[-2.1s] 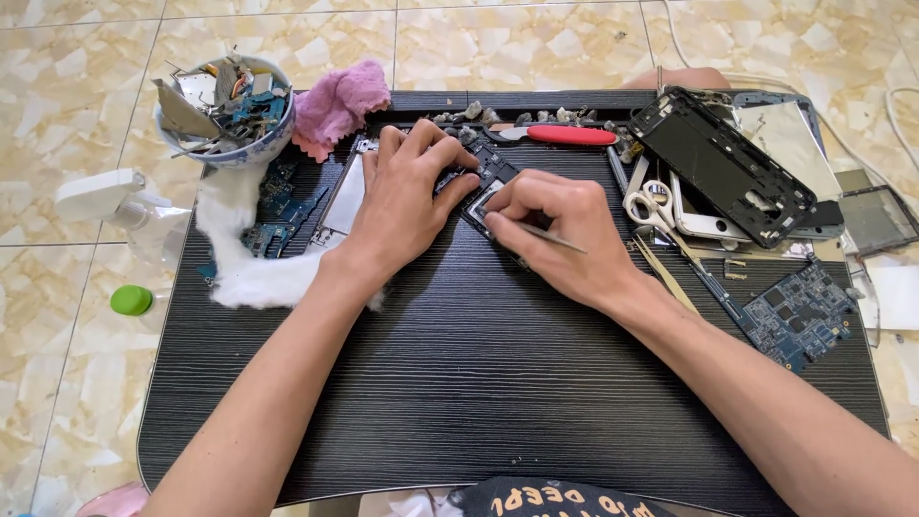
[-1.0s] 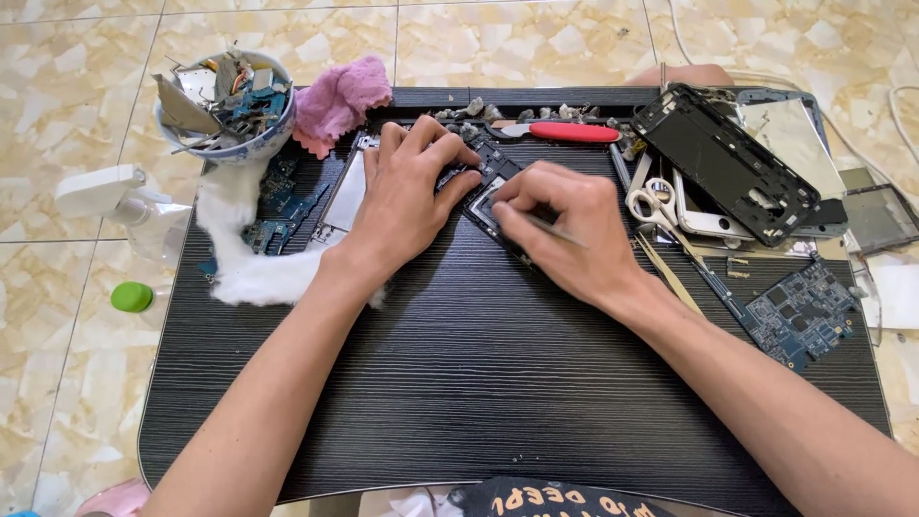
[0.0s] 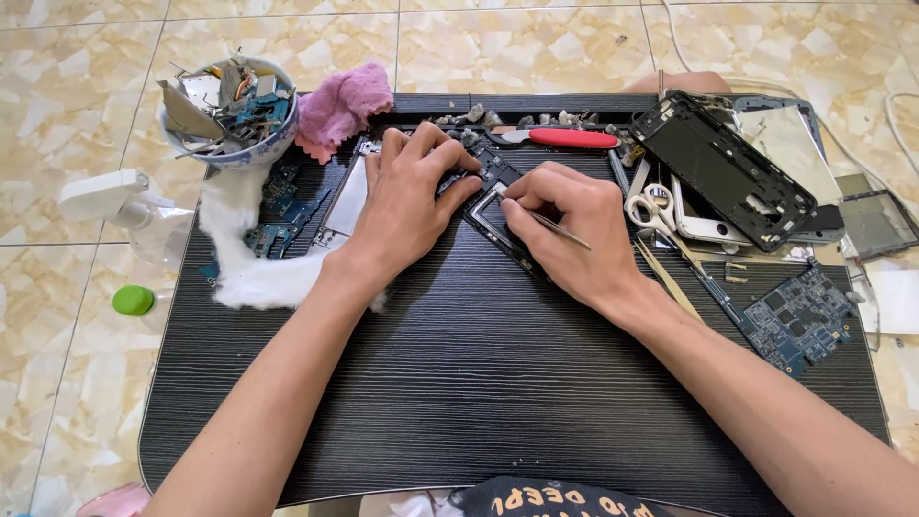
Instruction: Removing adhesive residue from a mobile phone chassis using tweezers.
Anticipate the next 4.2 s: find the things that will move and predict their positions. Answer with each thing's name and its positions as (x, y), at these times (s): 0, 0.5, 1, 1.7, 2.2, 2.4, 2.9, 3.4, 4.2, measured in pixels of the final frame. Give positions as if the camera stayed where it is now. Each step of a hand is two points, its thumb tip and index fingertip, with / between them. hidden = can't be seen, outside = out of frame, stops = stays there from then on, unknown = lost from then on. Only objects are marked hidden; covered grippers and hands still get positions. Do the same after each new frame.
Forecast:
right hand: (510, 200)/(527, 224) (506, 200)/(524, 226) (498, 206)/(517, 231) (500, 214)/(516, 235) (505, 207)/(522, 235) (498, 212)/(520, 238) (497, 215)/(517, 240) (496, 216)/(520, 239) (506, 204)/(524, 234)

